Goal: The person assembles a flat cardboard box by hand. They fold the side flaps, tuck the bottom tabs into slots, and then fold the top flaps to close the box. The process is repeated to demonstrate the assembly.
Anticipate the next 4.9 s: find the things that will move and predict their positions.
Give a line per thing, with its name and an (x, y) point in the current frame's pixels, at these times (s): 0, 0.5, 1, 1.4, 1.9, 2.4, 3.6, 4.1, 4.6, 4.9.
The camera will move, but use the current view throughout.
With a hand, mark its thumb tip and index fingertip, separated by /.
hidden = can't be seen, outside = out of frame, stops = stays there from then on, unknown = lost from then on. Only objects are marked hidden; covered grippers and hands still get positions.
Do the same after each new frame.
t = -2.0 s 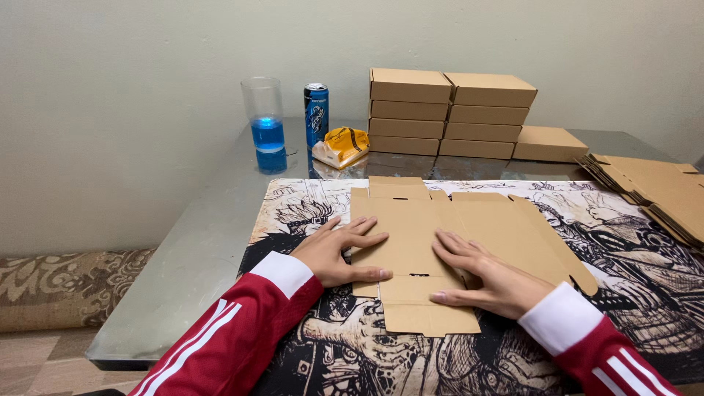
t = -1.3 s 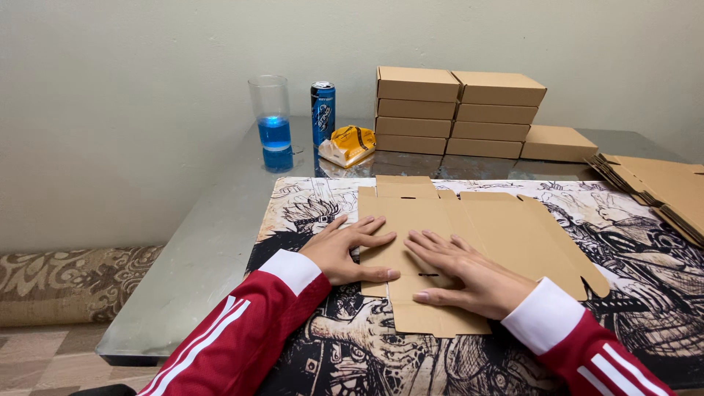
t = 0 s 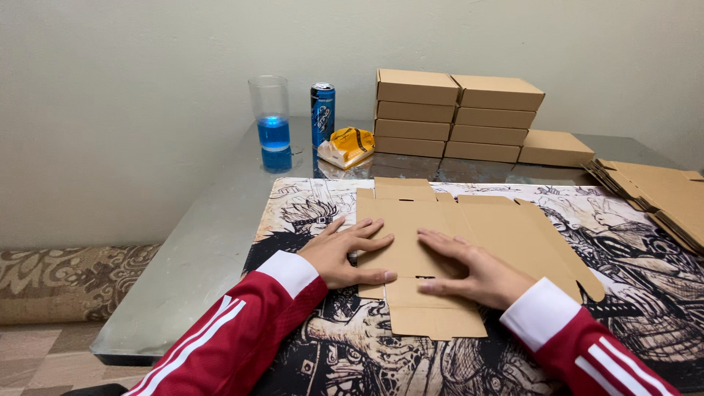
flat brown cardboard box blank: (458, 241) (440, 240) (431, 238) (430, 239) (429, 239) (436, 225) (452, 173) (468, 141) (466, 163) (482, 177)
left hand: (395, 279)/(396, 237) (376, 281)/(380, 244) (355, 271)/(345, 227) (353, 270)/(339, 223) (350, 267)/(341, 224) (328, 247)/(342, 219) (324, 244)/(329, 184) (358, 255)/(338, 182) (333, 230)/(358, 193) (315, 230)/(344, 188)
right hand: (419, 290)/(417, 236) (461, 263)/(459, 232) (528, 258)/(539, 245) (528, 263)/(537, 249) (538, 261)/(540, 242) (569, 232)/(565, 190) (597, 213)/(599, 165) (654, 200)/(658, 139) (652, 196)/(650, 186) outside/(666, 158)

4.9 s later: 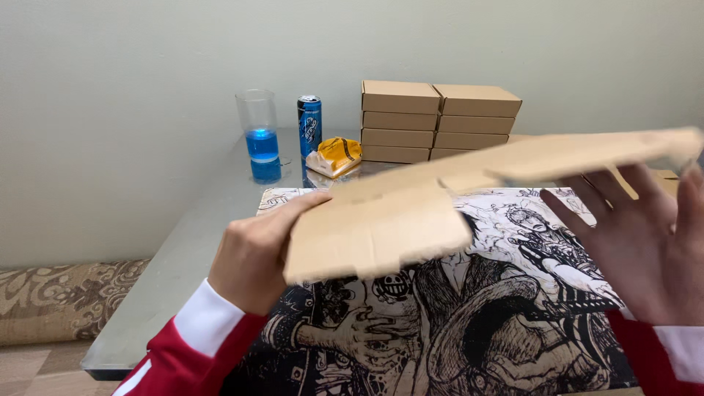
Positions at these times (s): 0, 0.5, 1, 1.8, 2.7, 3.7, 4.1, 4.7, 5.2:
flat brown cardboard box blank: (451, 181) (428, 107) (383, 173) (392, 153) (394, 153) (392, 149) (404, 141) (404, 141) (397, 158)
left hand: (298, 237)/(324, 196) (313, 194)/(318, 185) (335, 225)/(344, 224) (354, 256)/(344, 221) (346, 254)/(334, 231) (337, 250)/(320, 230) (342, 249)/(324, 221) (342, 248)/(320, 221) (353, 261)/(341, 234)
right hand: (690, 168)/(616, 159) (566, 206)/(568, 169) (444, 281)/(422, 246) (464, 248)/(463, 248) (462, 249)/(461, 247) (456, 253)/(456, 249) (461, 250)/(471, 259) (459, 250)/(497, 268) (465, 247)/(487, 264)

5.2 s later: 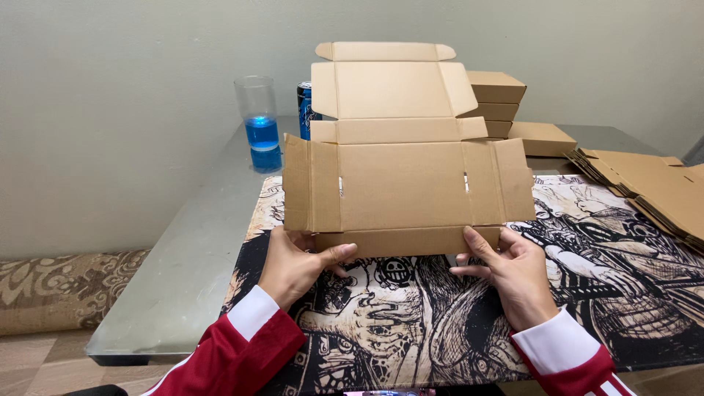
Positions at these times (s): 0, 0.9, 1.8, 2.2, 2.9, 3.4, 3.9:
flat brown cardboard box blank: (399, 143) (407, 124) (404, 123) (408, 122) (410, 131) (399, 138) (394, 133)
left hand: (355, 247)/(343, 220) (353, 237)/(350, 224) (352, 243)/(344, 226) (355, 243)/(355, 226) (368, 265)/(359, 232) (382, 280)/(361, 231) (363, 242)/(362, 249)
right hand: (468, 233)/(490, 249) (471, 234)/(500, 256) (473, 231)/(490, 248) (468, 233)/(466, 231) (473, 233)/(474, 232) stops

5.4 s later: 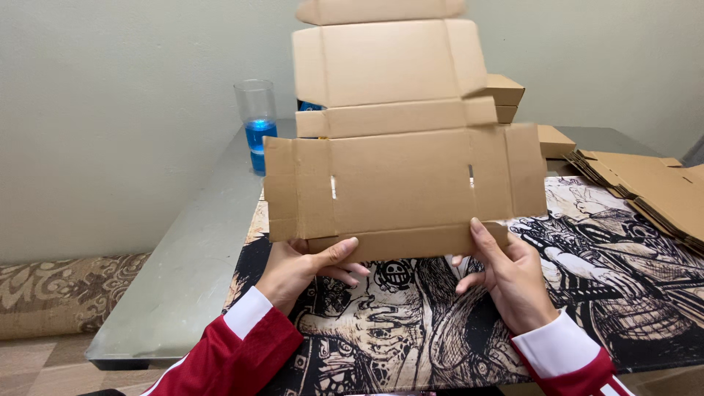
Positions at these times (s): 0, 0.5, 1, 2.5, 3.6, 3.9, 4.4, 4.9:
flat brown cardboard box blank: (398, 129) (402, 129) (400, 150) (423, 148) (409, 151) (390, 153) (365, 175) (356, 167)
left hand: (357, 243)/(356, 233) (358, 248)/(353, 225) (353, 245)/(348, 224) (363, 259)/(353, 230) (353, 253)/(345, 227) (331, 229)/(358, 227) (351, 240)/(354, 231) (345, 239)/(353, 235)
right hand: (475, 228)/(464, 230) (471, 231)/(468, 232) (479, 226)/(474, 223) (450, 248)/(446, 263) (451, 247)/(459, 246) (459, 240)/(456, 231) (444, 250)/(441, 244) (443, 252)/(437, 242)

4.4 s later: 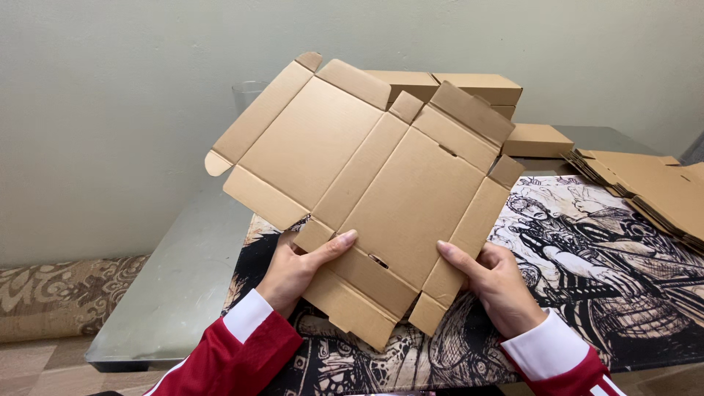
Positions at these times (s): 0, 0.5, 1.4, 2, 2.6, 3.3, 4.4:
flat brown cardboard box blank: (363, 176) (354, 168) (335, 168) (332, 168) (328, 168) (332, 170) (316, 165)
right hand: (443, 250)/(439, 244) (442, 252)/(435, 242) (431, 257)/(420, 250) (442, 244)/(440, 255) (450, 242)/(448, 251) (437, 253)/(428, 258) (424, 268)/(415, 264)

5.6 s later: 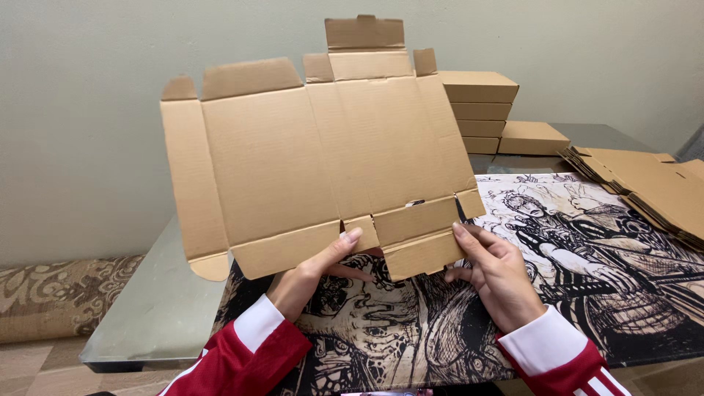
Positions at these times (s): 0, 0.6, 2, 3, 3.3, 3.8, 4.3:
flat brown cardboard box blank: (332, 152) (367, 151) (404, 145) (409, 150) (433, 167) (440, 164) (447, 168)
left hand: (349, 234)/(368, 227) (366, 239)/(385, 248) (326, 215)/(322, 205) (361, 249)/(352, 215) (375, 269)/(373, 235) (373, 253)/(368, 237) (380, 260)/(374, 239)
right hand: (458, 233)/(451, 232) (495, 219)/(489, 210) (475, 223)/(487, 214) (467, 223)/(460, 243) (457, 224)/(451, 251) (459, 224)/(456, 258) (439, 241)/(445, 269)

